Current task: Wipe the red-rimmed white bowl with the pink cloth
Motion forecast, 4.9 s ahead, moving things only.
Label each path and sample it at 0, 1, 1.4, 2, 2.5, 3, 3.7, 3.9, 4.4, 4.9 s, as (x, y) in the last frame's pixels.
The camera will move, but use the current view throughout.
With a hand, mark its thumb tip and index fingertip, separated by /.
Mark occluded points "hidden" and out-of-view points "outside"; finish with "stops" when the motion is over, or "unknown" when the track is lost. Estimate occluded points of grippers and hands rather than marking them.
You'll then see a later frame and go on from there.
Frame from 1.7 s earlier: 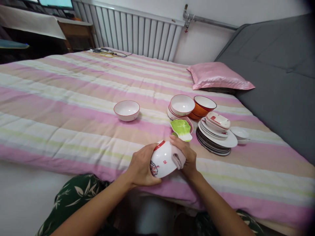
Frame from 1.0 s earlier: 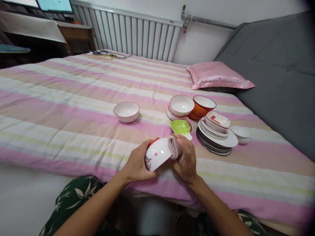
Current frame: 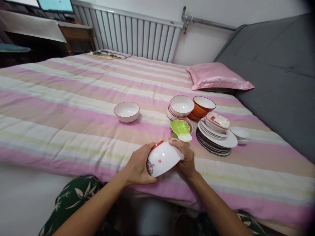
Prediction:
pink cloth: (179, 151) (162, 162) (175, 154) (181, 154) (167, 163) (176, 156) (182, 151) (175, 157) (171, 159) (184, 150)
left hand: (154, 174)/(158, 145) (159, 174)/(161, 144) (160, 171)/(161, 143) (160, 176)/(161, 143) (159, 173)/(162, 146) (157, 173)/(162, 145) (164, 180)/(160, 143) (166, 183)/(158, 141) (159, 172)/(161, 143) (160, 171)/(162, 143)
right hand: (170, 152)/(170, 143) (160, 158)/(152, 155) (171, 152)/(165, 144) (172, 152)/(172, 143) (166, 154)/(158, 151) (171, 152)/(167, 144) (175, 151)/(173, 140) (178, 152)/(168, 146) (172, 152)/(162, 147) (174, 151)/(171, 140)

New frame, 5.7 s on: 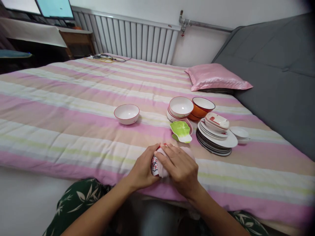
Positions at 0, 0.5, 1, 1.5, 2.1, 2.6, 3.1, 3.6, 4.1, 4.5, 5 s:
red-rimmed white bowl with flower print: (160, 162) (163, 158) (167, 157) (165, 158) (161, 163) (163, 159) (166, 156) (162, 154) (161, 149) (159, 147) (155, 143)
pink cloth: (165, 163) (176, 157) (185, 152) (183, 155) (165, 166) (178, 158) (182, 153) (179, 152) (176, 153) (174, 152) (172, 155)
left hand: (163, 172)/(163, 146) (161, 170)/(164, 144) (165, 171)/(163, 144) (166, 180)/(159, 143) (163, 176)/(165, 148) (161, 173)/(163, 146) (159, 170)/(162, 144) (151, 154)/(152, 143) (159, 166)/(166, 161) (157, 163)/(161, 160) (158, 161)/(162, 161)
right hand: (166, 159)/(156, 153) (176, 154)/(168, 144) (177, 155)/(176, 142) (179, 155)/(175, 141) (168, 161)/(157, 156) (177, 156)/(171, 145) (176, 155)/(174, 141) (173, 154)/(173, 140) (172, 153)/(173, 140) (170, 150)/(173, 139) (171, 154)/(179, 140)

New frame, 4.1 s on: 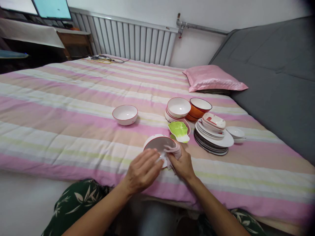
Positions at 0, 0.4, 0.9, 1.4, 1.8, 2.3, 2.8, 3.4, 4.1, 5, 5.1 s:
red-rimmed white bowl with flower print: (159, 149) (158, 147) (153, 144) (158, 150) (157, 151) (158, 150) (161, 149) (162, 151) (162, 150) (160, 151) (162, 149)
pink cloth: (174, 153) (172, 152) (170, 155) (177, 153) (169, 159) (166, 160) (177, 152) (174, 151) (165, 153) (164, 150) (160, 155)
left hand: (157, 166)/(164, 161) (155, 163)/(160, 160) (156, 161)/(160, 161) (155, 157)/(160, 152) (157, 159)/(162, 155) (157, 159)/(162, 157) (156, 161)/(158, 156) (157, 162)/(159, 161) (158, 160)/(157, 161) stops
right hand: (170, 153)/(171, 140) (168, 151)/(171, 139) (169, 154)/(177, 140) (175, 151)/(175, 143) (170, 161)/(166, 148) (167, 163)/(165, 152) (176, 148)/(181, 140) (175, 153)/(173, 145) (170, 157)/(163, 148) (163, 157)/(163, 144) (162, 162)/(155, 152)

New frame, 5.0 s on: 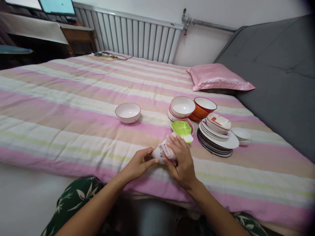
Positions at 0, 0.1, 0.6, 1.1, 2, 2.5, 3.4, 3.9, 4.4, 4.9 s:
red-rimmed white bowl with flower print: (163, 150) (165, 148) (165, 147) (166, 149) (167, 145) (167, 147) (165, 148) (167, 150) (166, 147) (164, 158)
pink cloth: (168, 150) (164, 155) (163, 152) (180, 143) (162, 156) (174, 145) (162, 155) (177, 145) (161, 156) (174, 149)
left hand: (160, 160)/(160, 160) (159, 160)/(159, 160) (160, 158)/(161, 157) (160, 159)/(161, 159) (155, 161)/(159, 156) (162, 158)/(163, 160) (160, 156)/(163, 158) (165, 161)/(167, 157) (161, 161)/(164, 159) (164, 167)/(166, 166)
right hand: (167, 157)/(167, 144) (165, 162)/(158, 152) (167, 155)/(163, 142) (177, 142)/(178, 131) (164, 165)/(155, 152) (173, 153)/(172, 138) (166, 161)/(158, 147) (175, 148)/(175, 134) (164, 164)/(156, 149) (172, 152)/(170, 138)

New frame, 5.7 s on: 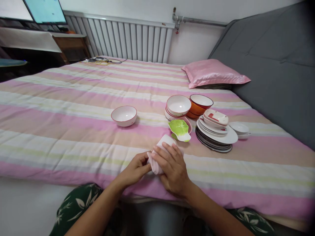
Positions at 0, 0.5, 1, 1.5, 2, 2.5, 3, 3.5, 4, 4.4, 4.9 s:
red-rimmed white bowl with flower print: (163, 151) (162, 150) (164, 144) stops
pink cloth: (158, 162) (162, 152) (157, 155) stops
left hand: (159, 164)/(159, 165) (160, 166)/(161, 163) (156, 163)/(159, 164) (153, 164)/(157, 163) (152, 163)/(158, 161) (160, 164)/(157, 166) (162, 167)/(162, 161) (162, 167)/(158, 170) (162, 167)/(158, 170) (162, 167)/(158, 170) (158, 168)/(160, 167)
right hand: (162, 169)/(153, 154) (164, 158)/(158, 144) (159, 161)/(149, 151) (157, 162)/(146, 154) (157, 161)/(147, 153) (162, 163)/(149, 151) (161, 161)/(152, 148) (161, 161)/(152, 148) (161, 162)/(152, 148) (160, 161)/(151, 148) (158, 164)/(148, 152)

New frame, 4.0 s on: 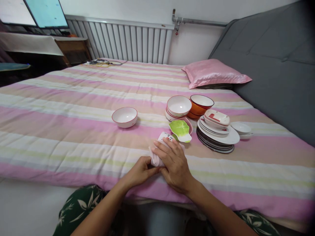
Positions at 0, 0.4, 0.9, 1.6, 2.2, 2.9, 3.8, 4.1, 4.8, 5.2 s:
left hand: (163, 168)/(159, 171) (163, 168)/(159, 171) (159, 170)/(161, 168) (157, 167)/(163, 161) (155, 166)/(163, 160) (156, 165)/(162, 162) (159, 164)/(160, 166) (162, 164)/(162, 164) (162, 166)/(159, 170) (162, 163)/(161, 165)
right hand: (162, 163)/(153, 149) (161, 162)/(152, 149) (158, 165)/(149, 153) (157, 167)/(146, 156) (158, 166)/(146, 156) (158, 166)/(146, 156) (159, 162)/(151, 149) (159, 163)/(151, 150) (161, 161)/(153, 148) (158, 164)/(148, 152)

